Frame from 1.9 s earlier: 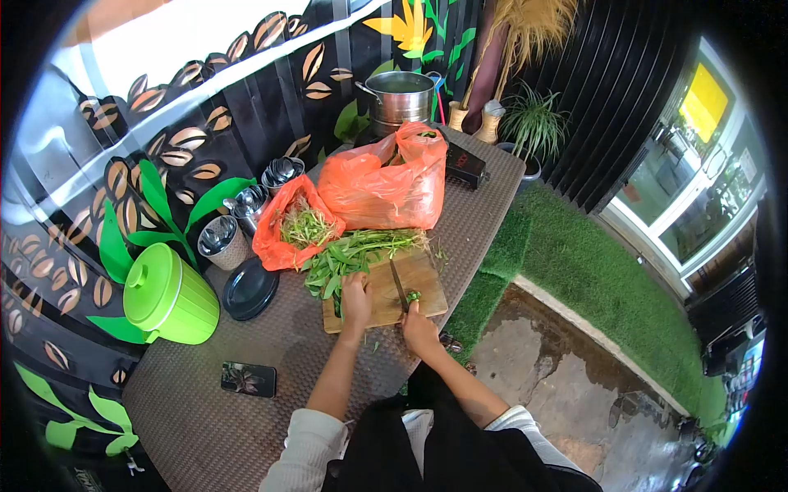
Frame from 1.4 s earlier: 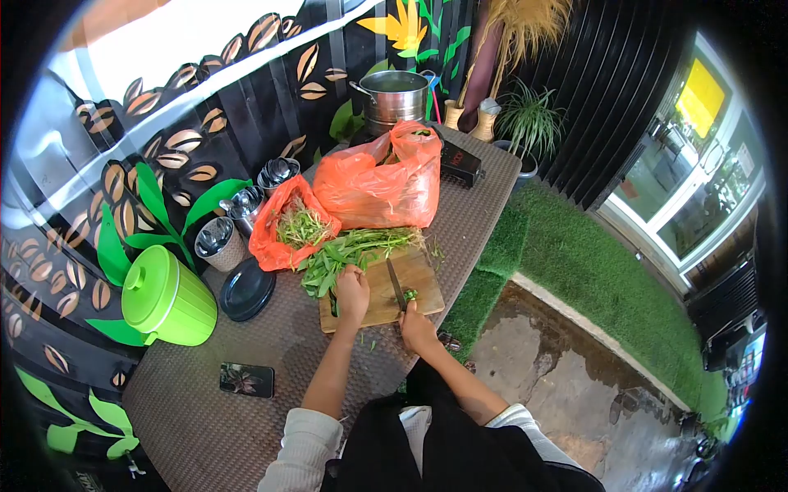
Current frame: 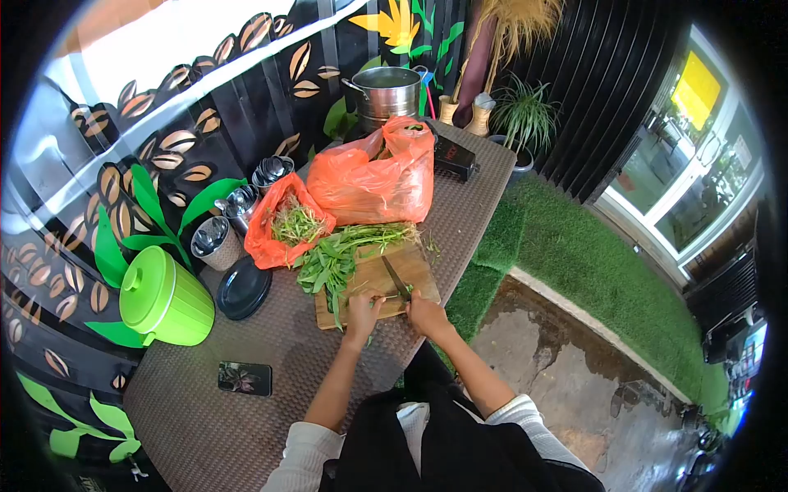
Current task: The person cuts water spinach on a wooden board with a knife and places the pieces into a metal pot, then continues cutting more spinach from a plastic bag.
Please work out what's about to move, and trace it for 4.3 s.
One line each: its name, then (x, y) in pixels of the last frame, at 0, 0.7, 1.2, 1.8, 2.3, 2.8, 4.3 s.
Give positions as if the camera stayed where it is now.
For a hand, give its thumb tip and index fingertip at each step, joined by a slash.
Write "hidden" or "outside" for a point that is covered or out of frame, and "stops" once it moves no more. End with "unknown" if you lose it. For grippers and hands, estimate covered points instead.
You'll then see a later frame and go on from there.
right hand: (407, 300)/(417, 294) (399, 307)/(410, 302) (398, 305)/(407, 295) (392, 303)/(405, 297) (399, 304)/(410, 299) (399, 299)/(411, 296) (390, 308)/(401, 302)

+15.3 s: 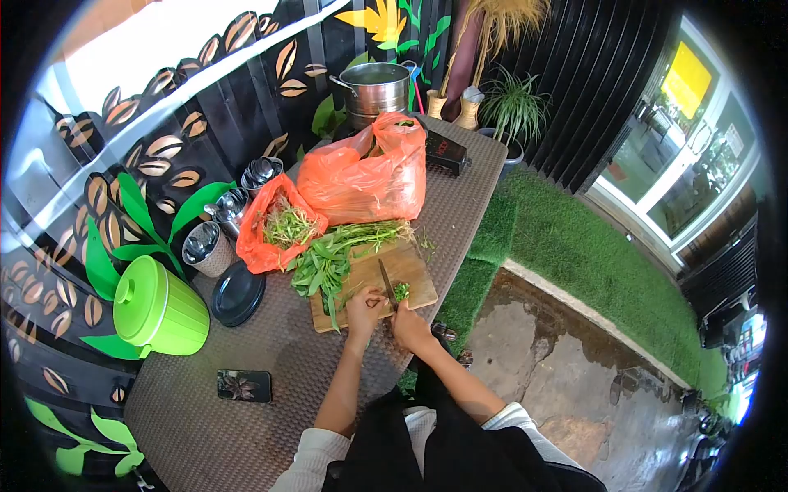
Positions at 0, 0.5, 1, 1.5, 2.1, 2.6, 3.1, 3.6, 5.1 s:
left hand: (384, 300)/(378, 287) (382, 299)/(377, 290) (384, 293)/(382, 288) (354, 287)/(350, 281) (383, 300)/(384, 296) (383, 299)/(384, 295) (382, 299)/(383, 295) (382, 300)/(381, 295) (376, 300)/(372, 292)

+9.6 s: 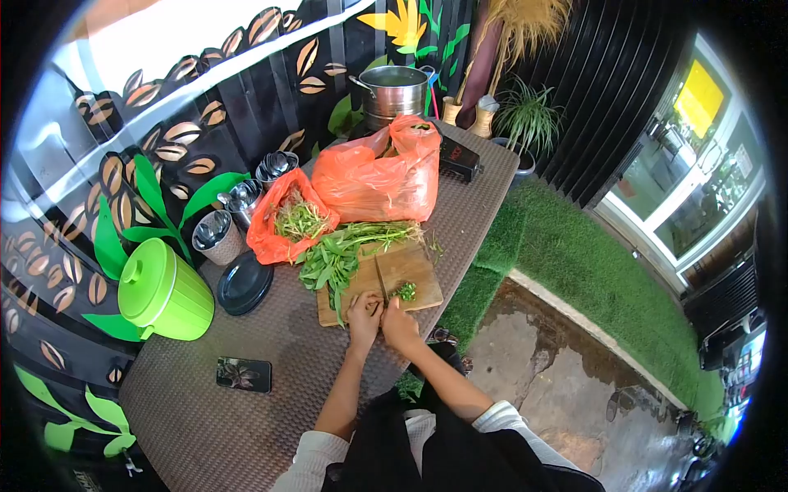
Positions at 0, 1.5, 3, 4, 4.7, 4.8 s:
kitchen knife with black handle: (383, 288) (388, 291) (409, 275) (405, 287) (445, 120) (444, 86)
small heap of chopped spinach pieces: (405, 292) (405, 292) (405, 292) (401, 292) (436, 115) (434, 82)
left hand: (380, 300)/(376, 291) (385, 300)/(383, 295) (393, 298)/(390, 293) (399, 296)/(399, 282) (429, 126)/(428, 113) (425, 93)/(424, 82)
right hand: (384, 310)/(395, 308) (398, 313)/(407, 307) (417, 292)/(425, 289) (413, 305)/(414, 311) (453, 130)/(452, 143) (453, 92)/(451, 105)

